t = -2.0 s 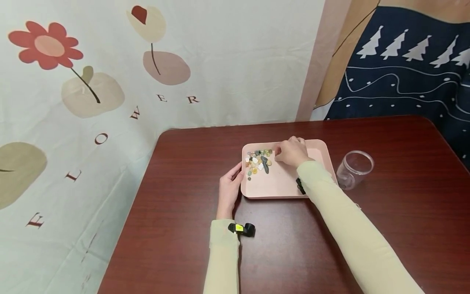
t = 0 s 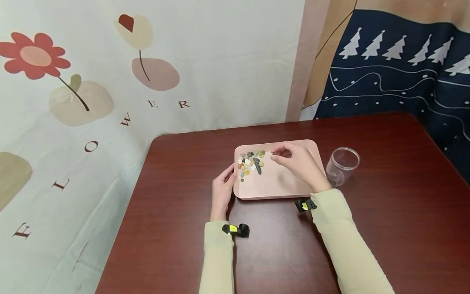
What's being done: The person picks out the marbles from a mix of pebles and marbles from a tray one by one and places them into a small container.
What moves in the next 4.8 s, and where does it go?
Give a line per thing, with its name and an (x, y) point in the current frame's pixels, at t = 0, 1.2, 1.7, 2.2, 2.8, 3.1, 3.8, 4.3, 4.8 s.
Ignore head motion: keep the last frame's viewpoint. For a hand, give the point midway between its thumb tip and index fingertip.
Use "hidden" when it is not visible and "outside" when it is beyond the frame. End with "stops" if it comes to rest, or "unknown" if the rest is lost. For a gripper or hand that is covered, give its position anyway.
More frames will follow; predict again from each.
dark glass marble: (272, 154) (293, 158) (298, 154) (306, 152) (321, 148) (328, 147) (341, 144) (348, 147) (353, 149)
right hand: (266, 155) (286, 160) (293, 155) (301, 153) (317, 148) (325, 147) (337, 144) (345, 146) (350, 146)

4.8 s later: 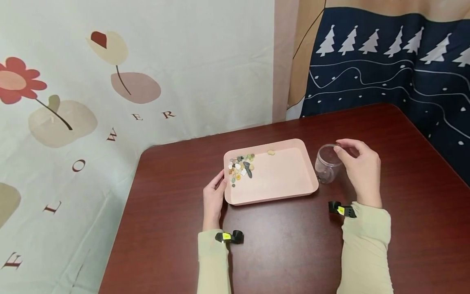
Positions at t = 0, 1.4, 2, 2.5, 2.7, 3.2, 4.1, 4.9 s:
right hand: (332, 142) (329, 145) (329, 145) (328, 144) (329, 144) (329, 144) (331, 140) (323, 138)

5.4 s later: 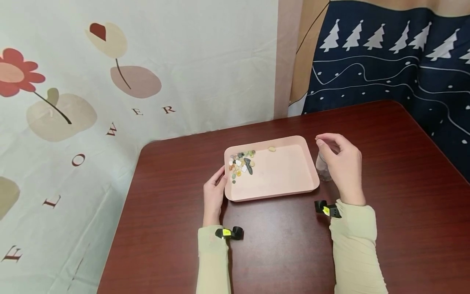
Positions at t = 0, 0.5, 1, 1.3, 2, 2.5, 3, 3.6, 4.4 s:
right hand: (313, 138) (297, 141) (283, 146) (278, 147) (267, 141) (258, 140) (253, 143) (247, 148) (244, 151)

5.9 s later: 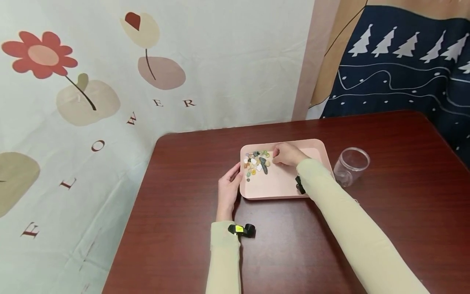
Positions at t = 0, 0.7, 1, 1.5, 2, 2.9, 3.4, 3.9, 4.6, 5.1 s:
yellow-green glass marble: (274, 155) (280, 156) (279, 154) (276, 151) (282, 149) (294, 162) (300, 163) (315, 159) (349, 147) (356, 146)
right hand: (268, 160) (274, 158) (272, 156) (270, 154) (274, 151) (287, 163) (293, 165) (307, 159) (342, 147) (351, 145)

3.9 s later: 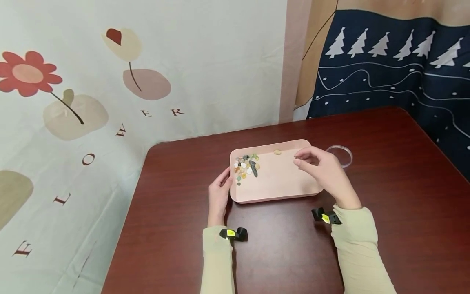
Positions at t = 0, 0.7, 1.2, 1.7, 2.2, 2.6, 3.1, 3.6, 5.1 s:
yellow-green glass marble: (295, 158) (326, 145) (333, 144) (339, 143) (342, 143) (344, 143) (344, 143) (343, 143) (339, 147)
right hand: (290, 159) (321, 145) (330, 144) (336, 142) (339, 142) (340, 141) (340, 141) (339, 142) (335, 145)

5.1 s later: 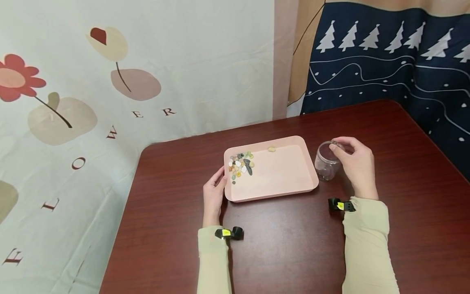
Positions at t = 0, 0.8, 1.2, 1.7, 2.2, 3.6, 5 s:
right hand: (328, 141) (327, 141) (327, 141) (328, 140) (330, 138) (293, 142) (267, 148)

